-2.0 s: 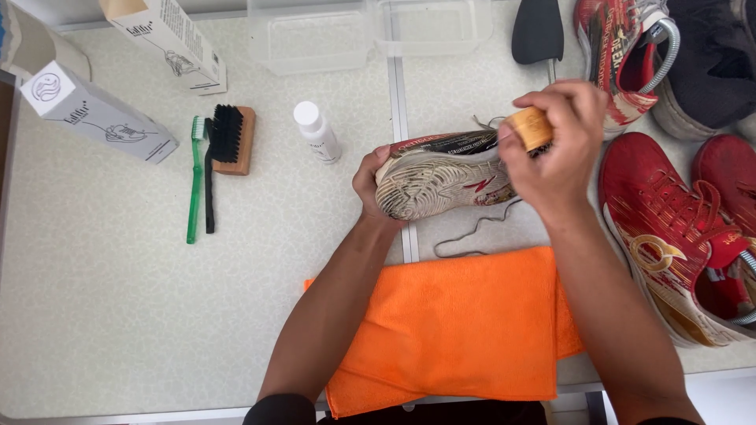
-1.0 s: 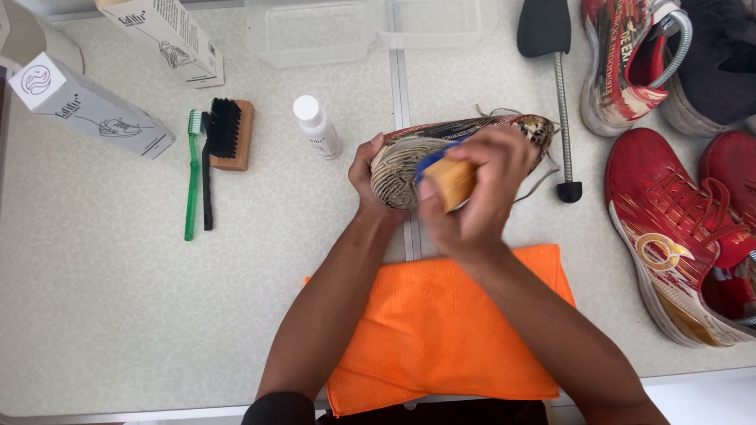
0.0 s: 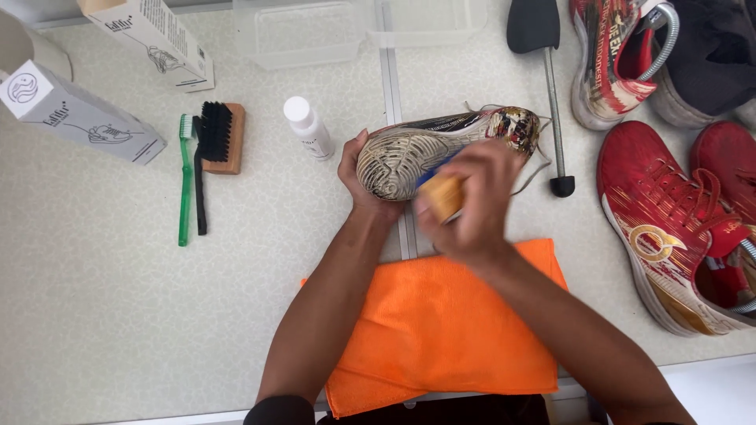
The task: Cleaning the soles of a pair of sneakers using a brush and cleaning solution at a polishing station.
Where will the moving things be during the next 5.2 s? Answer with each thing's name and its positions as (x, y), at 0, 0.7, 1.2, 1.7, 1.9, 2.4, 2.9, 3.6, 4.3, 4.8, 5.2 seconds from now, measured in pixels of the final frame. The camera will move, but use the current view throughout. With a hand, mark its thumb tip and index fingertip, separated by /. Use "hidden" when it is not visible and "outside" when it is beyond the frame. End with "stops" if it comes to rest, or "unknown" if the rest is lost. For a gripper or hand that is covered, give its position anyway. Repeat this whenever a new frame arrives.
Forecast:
red, black and cream patterned sneaker: (446, 151) (447, 151) (453, 150) (440, 150) (441, 151) (486, 145) (446, 151) (425, 128) (447, 145) (451, 143) (460, 146)
wooden brush with blue bristles: (443, 191) (515, 147) (365, 194) (349, 199) (368, 196) (373, 144) (409, 117) (466, 121) (516, 251) (529, 226) (573, 187)
left hand: (366, 134)/(395, 127) (364, 133)/(383, 139) (364, 129)/(385, 138) (373, 144)/(349, 162) (364, 143)/(371, 166) (372, 130)/(388, 119) (364, 125)/(397, 127) (342, 111)/(411, 97) (442, 127)/(401, 185) (455, 134)/(405, 190) (470, 145)/(417, 197)
right hand: (416, 201)/(446, 177) (494, 142)/(525, 132) (329, 207)/(361, 172) (333, 201)/(358, 150) (335, 209)/(355, 160) (336, 162)/(362, 117) (376, 131)/(399, 94) (441, 131)/(476, 94) (500, 299)/(503, 281) (501, 315)/(512, 241) (544, 282)/(552, 202)

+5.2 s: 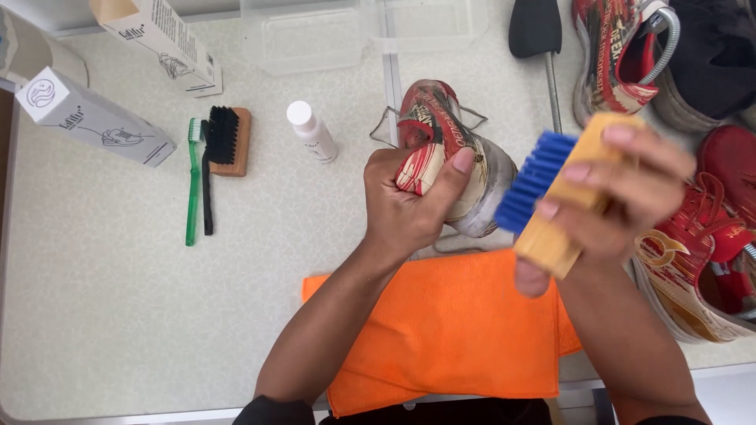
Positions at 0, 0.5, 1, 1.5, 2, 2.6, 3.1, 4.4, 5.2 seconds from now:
red, black and cream patterned sneaker: (455, 151) (455, 149) (469, 151) (472, 154) (466, 169) (463, 175) (452, 176) (380, 110) (442, 173)
wooden brush with blue bristles: (565, 191) (537, 254) (568, 209) (550, 155) (567, 199) (589, 162) (554, 209) (540, 108) (578, 142)
left hand: (464, 149)/(414, 201) (434, 172)/(386, 208) (441, 206)/(389, 224) (448, 221)/(394, 238) (416, 221)/(370, 237) (388, 221)/(356, 223) (363, 219)/(343, 225) (383, 142)/(325, 61) (474, 101)/(485, 95)
right hand: (537, 285)/(544, 205) (539, 335)/(544, 268) (598, 283)/(583, 215) (566, 190)/(561, 147) (576, 269)/(589, 206) (574, 216)/(605, 168) (524, 280)/(558, 216) (610, 67)/(538, 80) (528, 204)/(594, 121)

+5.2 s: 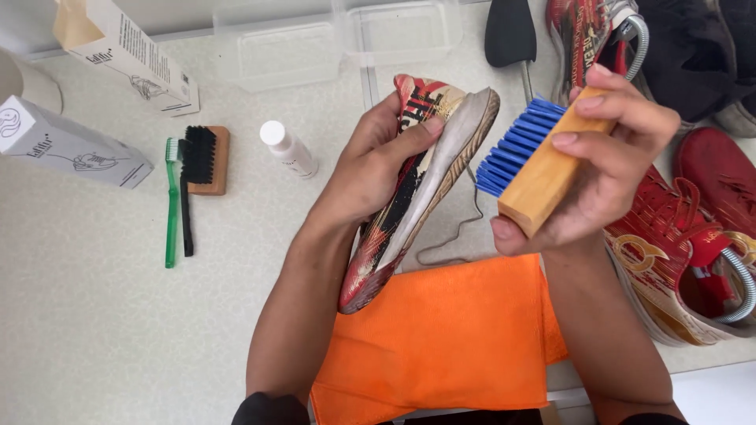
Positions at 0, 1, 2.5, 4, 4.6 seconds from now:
red, black and cream patterned sneaker: (416, 189) (402, 189) (406, 197) (398, 184) (401, 183)
wooden brush with blue bristles: (543, 159) (504, 148) (513, 127) (441, 228) (414, 275)
left hand: (443, 117)/(455, 110) (433, 120)/(444, 112) (438, 122)/(448, 114) (411, 105)/(425, 92) (413, 106)/(426, 94)
right hand: (498, 222)/(559, 137) (466, 218)/(514, 134) (481, 198)/(530, 106) (420, 308)/(439, 230) (413, 334)/(415, 276)

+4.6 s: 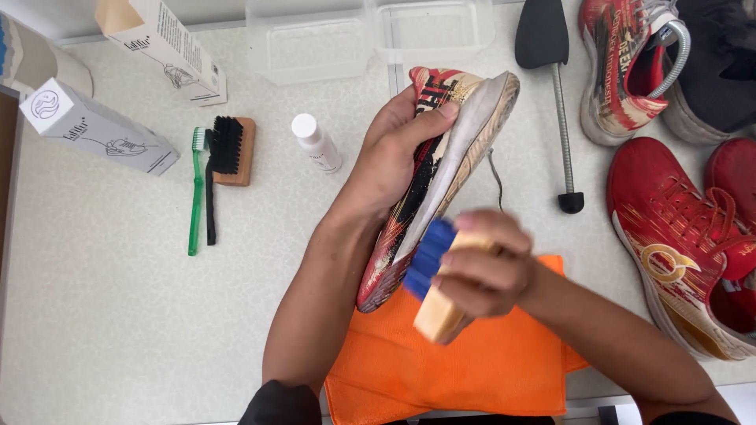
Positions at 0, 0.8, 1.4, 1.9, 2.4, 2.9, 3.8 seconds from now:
red, black and cream patterned sneaker: (435, 183) (424, 178) (432, 189) (414, 150) (387, 144) (393, 140) (379, 142)
wooden brush with blue bristles: (444, 276) (441, 254) (493, 194) (454, 275) (466, 265) (526, 186) (477, 159)
left hand: (454, 106)/(466, 95) (441, 100)/(452, 89) (446, 102)/(459, 109) (361, 81)/(373, 67) (319, 82)/(335, 62) (322, 73)/(340, 52) (301, 67)/(321, 35)
right hand: (441, 335)/(445, 277) (442, 314)/(445, 253) (471, 287)/(500, 191) (451, 345)/(449, 277) (455, 340)/(466, 261) (548, 232)/(522, 167) (450, 188)/(492, 155)

